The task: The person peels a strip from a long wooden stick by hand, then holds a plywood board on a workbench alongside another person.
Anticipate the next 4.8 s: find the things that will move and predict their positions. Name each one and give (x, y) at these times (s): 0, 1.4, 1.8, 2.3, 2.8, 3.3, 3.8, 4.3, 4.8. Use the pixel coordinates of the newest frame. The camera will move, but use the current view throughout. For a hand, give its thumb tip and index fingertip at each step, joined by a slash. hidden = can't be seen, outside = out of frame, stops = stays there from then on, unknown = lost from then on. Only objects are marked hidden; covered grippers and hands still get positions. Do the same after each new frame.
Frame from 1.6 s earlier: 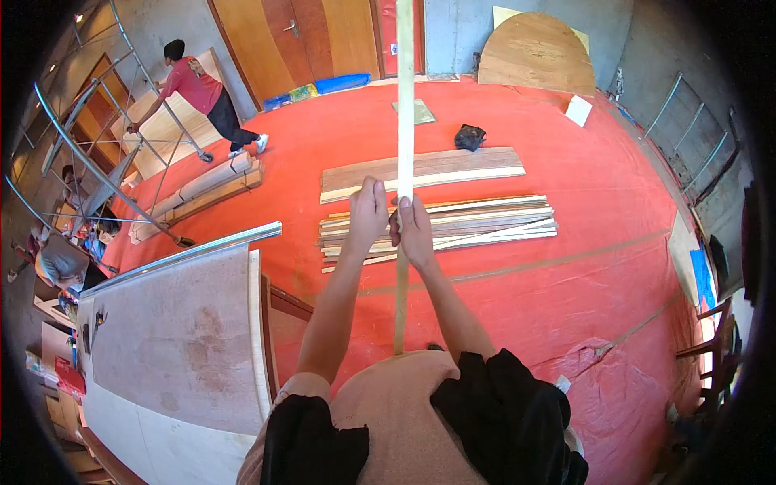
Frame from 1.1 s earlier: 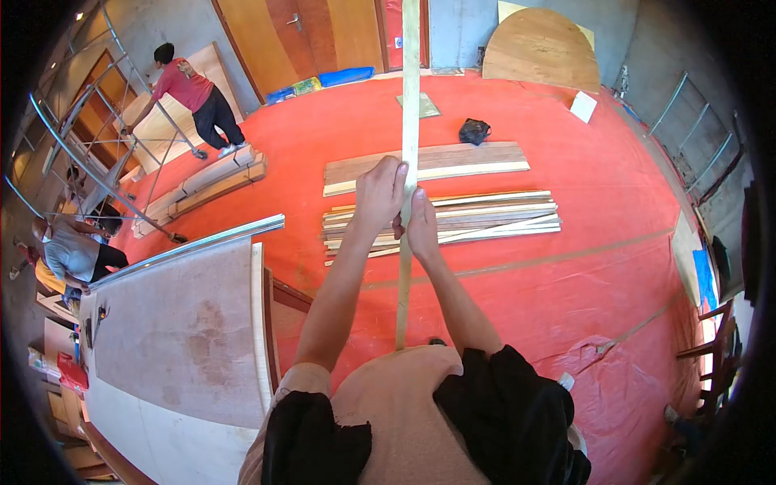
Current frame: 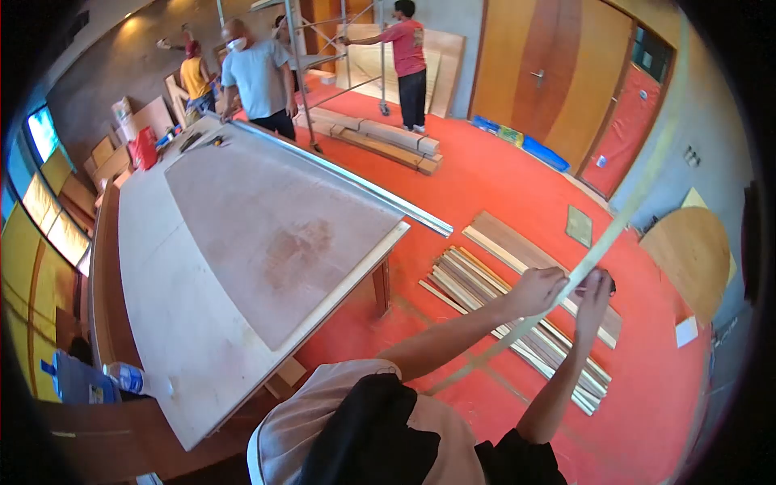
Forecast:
long pale wooden stick: (587, 266) (592, 305) (569, 288) (539, 284) (556, 284) (559, 287) (561, 290) (565, 288) (568, 287)
left hand: (564, 282)/(558, 284) (476, 282)/(482, 281) (517, 318)/(529, 316) (503, 291)/(502, 293) (532, 293)/(520, 297) (532, 290)/(524, 298) (518, 285)/(515, 287) (545, 288)/(533, 293) (541, 274)/(540, 274)
right hand: (594, 274)/(587, 272) (659, 246)/(657, 224) (637, 213)/(634, 192) (623, 191)/(615, 178) (635, 192)/(626, 185) (640, 193)/(634, 184) (646, 193)/(638, 191) (643, 194)/(636, 182) (646, 194)/(641, 180)

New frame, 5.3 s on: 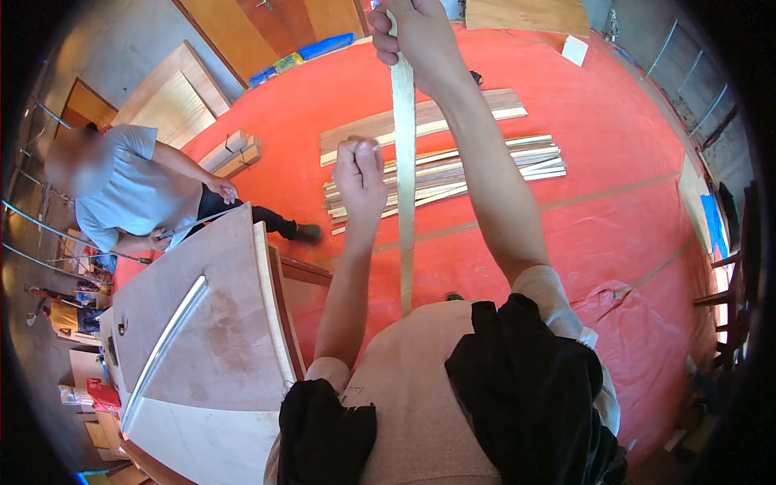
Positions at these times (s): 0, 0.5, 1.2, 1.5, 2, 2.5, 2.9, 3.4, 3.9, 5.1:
long pale wooden stick: (405, 136) (410, 142) (405, 106) (403, 85) (379, 95) (383, 116) (389, 124) (374, 135) (387, 141) (382, 152)
left hand: (370, 145)/(376, 151) (351, 149)/(349, 160) (399, 141)/(415, 141) (393, 111)/(411, 108) (372, 106)/(391, 107) (372, 113)/(386, 127) (379, 118)/(393, 133) (362, 120)/(377, 135) (390, 157)/(383, 165) (380, 177)/(377, 185)
right hand: outside outside (410, 66)/(425, 64) (396, 79)/(418, 92) (397, 98)/(408, 110) (393, 127)/(408, 137) (392, 129)/(405, 140) (416, 170)/(422, 166) (403, 183)/(389, 198) (398, 188)/(387, 194)

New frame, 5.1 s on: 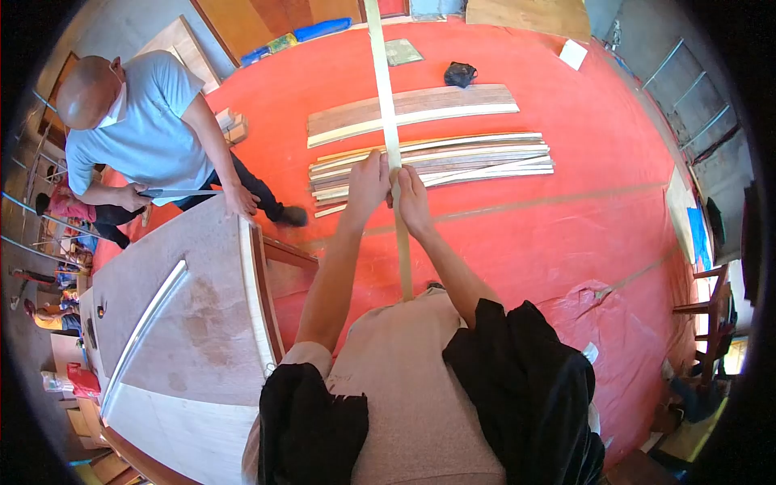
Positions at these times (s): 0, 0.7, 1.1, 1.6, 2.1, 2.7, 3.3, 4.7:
long pale wooden stick: (390, 131) (398, 139) (397, 142) (395, 147) (397, 156) (395, 167) (396, 163) (404, 169)
left hand: (386, 156)/(381, 165) (392, 172)/(387, 179) (390, 170)/(385, 175) (395, 184)/(397, 188) (395, 181)/(397, 187) (393, 180)/(394, 187) (394, 177)/(396, 182) (395, 188)/(399, 191)
right hand: (404, 169)/(392, 174) (409, 164)/(403, 171) (408, 164)/(402, 175) (401, 174)/(409, 181) (416, 205)/(421, 210) (407, 208)/(413, 213) (419, 224)/(421, 226) (407, 195)/(403, 206)

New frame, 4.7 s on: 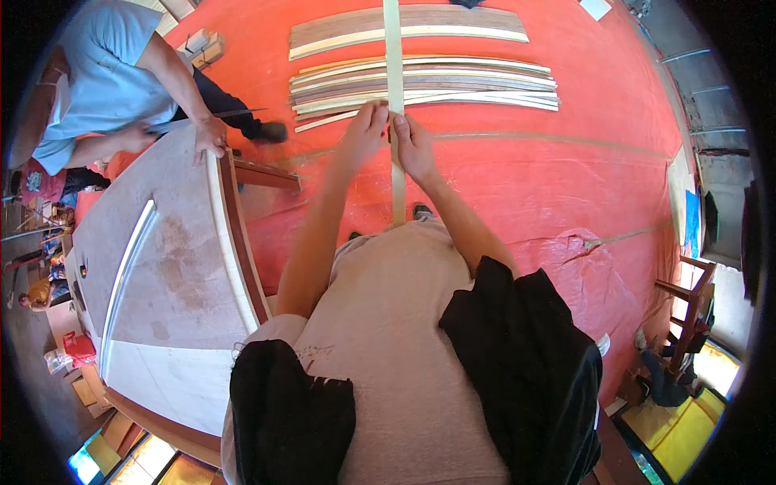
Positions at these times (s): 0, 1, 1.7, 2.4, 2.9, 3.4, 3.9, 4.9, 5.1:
long pale wooden stick: (395, 85) (395, 85) (407, 84) (410, 34) (395, 16) (376, 13) (366, 15) (352, 26) (359, 25)
left hand: (382, 107)/(387, 111) (389, 163)/(385, 170) (379, 174)/(376, 179) (405, 83)/(413, 90) (394, 88)/(401, 96) (386, 87)/(394, 97) (383, 88)/(388, 95) (371, 97)/(377, 106) (375, 97)/(383, 108)
right hand: (397, 116)/(392, 129) (394, 123)/(403, 138) (402, 118)/(407, 130) (436, 55)/(435, 72) (396, 133)/(405, 142) (394, 157)/(405, 166) (395, 159)/(403, 173) (390, 189)/(398, 189) (387, 173)/(396, 175)

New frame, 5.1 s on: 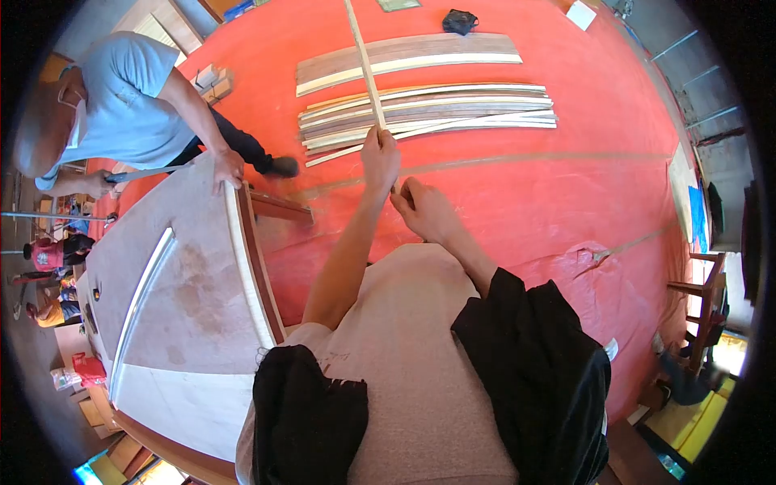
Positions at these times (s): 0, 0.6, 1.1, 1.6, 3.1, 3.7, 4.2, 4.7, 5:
long pale wooden stick: (365, 63) (372, 56) (383, 43) (443, 43) (512, 71) (419, 140) stops
left hand: (383, 129)/(391, 138) (384, 131)/(398, 139) (427, 140)/(435, 150) (467, 111)/(477, 112) (497, 112)/(487, 115) (527, 90)/(521, 90) (496, 137)/(490, 141) (480, 180)/(474, 184) (479, 186)/(476, 191)
right hand: (398, 197)/(406, 199) (404, 200)/(405, 205) (469, 186)/(466, 179) (566, 165)/(554, 159) (584, 77)/(589, 80) (555, 115)/(556, 114) (534, 110)/(533, 112) (537, 142)/(544, 149) (557, 138)/(555, 142)

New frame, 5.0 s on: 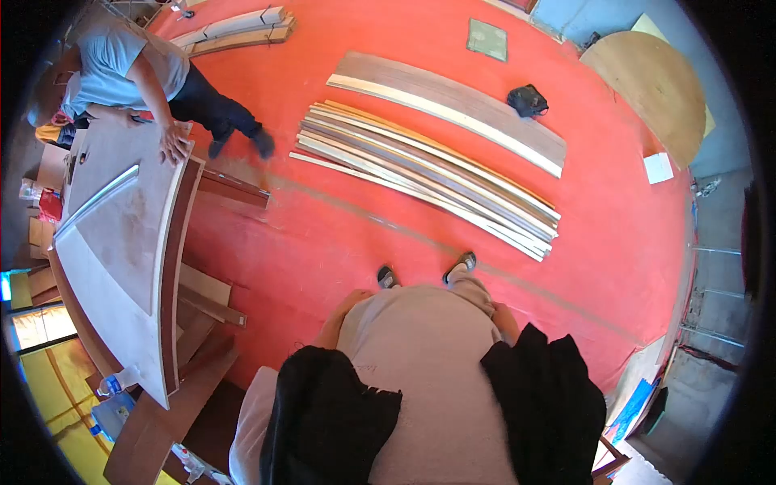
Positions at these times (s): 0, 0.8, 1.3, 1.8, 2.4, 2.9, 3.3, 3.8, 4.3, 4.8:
left hand: (378, 295)/(376, 296) (283, 292)/(301, 282) (342, 323)/(337, 302) (241, 261)/(240, 251) (231, 326)/(230, 325) (132, 288)/(122, 292) (136, 268)/(130, 277) (131, 251)/(126, 263) (129, 243)/(124, 252) (128, 244)/(123, 252)
right hand: (485, 306)/(485, 306) (432, 269)/(431, 262) (395, 217)/(395, 212) (376, 218)/(378, 215) (280, 241)/(285, 239) (218, 199)/(221, 202) (189, 133)/(192, 135) (178, 127)/(180, 133) (177, 126)/(178, 128) (184, 125)/(187, 126)

